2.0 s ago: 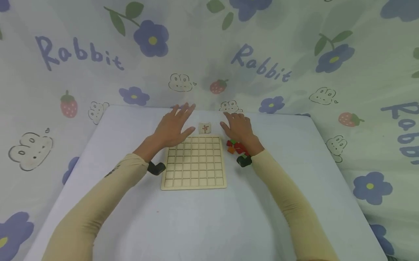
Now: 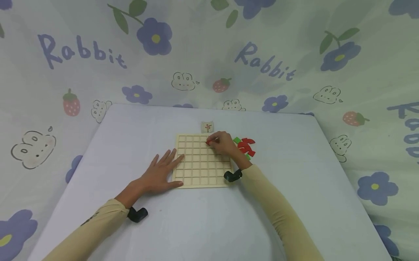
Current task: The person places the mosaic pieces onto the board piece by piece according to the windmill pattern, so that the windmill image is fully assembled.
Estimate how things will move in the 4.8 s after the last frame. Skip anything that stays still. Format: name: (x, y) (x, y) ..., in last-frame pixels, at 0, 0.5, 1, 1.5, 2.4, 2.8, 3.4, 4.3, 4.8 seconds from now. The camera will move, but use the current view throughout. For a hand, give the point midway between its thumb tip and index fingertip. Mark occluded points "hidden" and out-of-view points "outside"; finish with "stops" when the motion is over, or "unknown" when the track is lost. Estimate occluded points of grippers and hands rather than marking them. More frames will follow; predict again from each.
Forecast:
red quarter-circle piece: hidden hidden hidden hidden (242, 140) (222, 142) (207, 150) stops
right hand: (204, 143) (202, 144) (206, 144) (234, 138) (237, 140) (220, 142) (203, 151) (207, 147) (234, 146)

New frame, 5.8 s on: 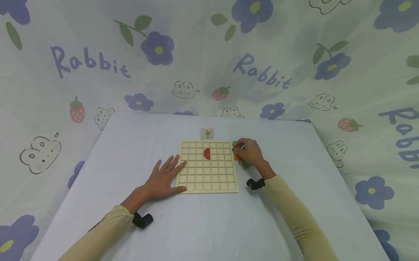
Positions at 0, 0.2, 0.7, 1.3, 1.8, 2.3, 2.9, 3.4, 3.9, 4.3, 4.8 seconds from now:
red quarter-circle piece: (236, 149) (227, 149) (214, 156) stops
red quarter-circle piece: (250, 151) (250, 151) (250, 151) (250, 151) (250, 151) (250, 151) (247, 149) (228, 153) (221, 156) stops
right hand: (230, 149) (224, 149) (209, 156) (217, 154) (232, 153) (247, 152) (243, 149) (224, 153) (217, 158) (219, 157) (236, 157)

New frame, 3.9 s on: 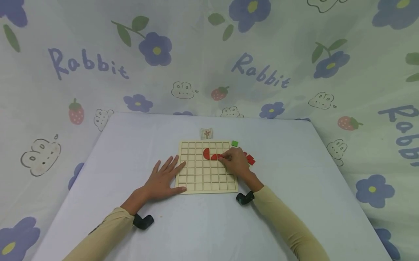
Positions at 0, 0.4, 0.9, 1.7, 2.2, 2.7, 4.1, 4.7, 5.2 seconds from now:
red quarter-circle piece: (252, 162) (252, 162) (254, 161) (256, 160) (257, 161) (245, 155) (214, 163) stops
right hand: (217, 158) (219, 157) (235, 157) (249, 162) (251, 164) (240, 159) (210, 167) (226, 163) (239, 160)

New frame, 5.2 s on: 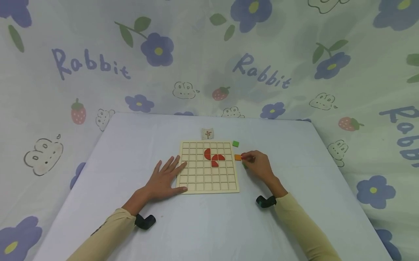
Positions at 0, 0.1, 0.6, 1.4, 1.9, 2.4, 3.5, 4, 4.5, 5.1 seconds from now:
red quarter-circle piece: hidden hidden (250, 158) (249, 158) (241, 155) (234, 156) (215, 170) stops
right hand: (239, 160) (242, 159) (246, 160) (245, 160) (236, 155) (228, 157) (211, 171) (211, 173) (220, 165) (240, 153)

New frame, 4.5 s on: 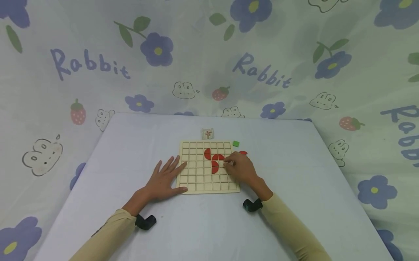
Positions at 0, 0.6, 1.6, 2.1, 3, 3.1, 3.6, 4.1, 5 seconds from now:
red quarter-circle piece: (244, 152) (244, 152) (237, 149) (219, 157) (208, 163) stops
right hand: (220, 165) (240, 154) (231, 151) (213, 157) (201, 164) (201, 164) (201, 165) (203, 165) (240, 163)

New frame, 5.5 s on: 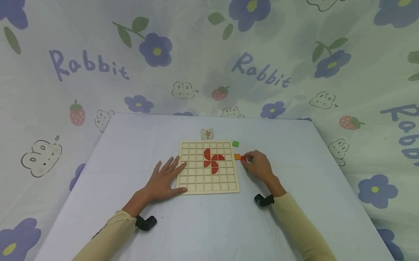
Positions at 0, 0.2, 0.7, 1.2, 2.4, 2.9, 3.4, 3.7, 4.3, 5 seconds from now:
red quarter-circle piece: (244, 158) (243, 158) (240, 156) (241, 158) (203, 159) (197, 162) stops
right hand: (241, 161) (241, 161) (237, 158) (237, 160) (198, 160) (192, 163) (193, 165) (195, 165) (197, 162) (233, 146)

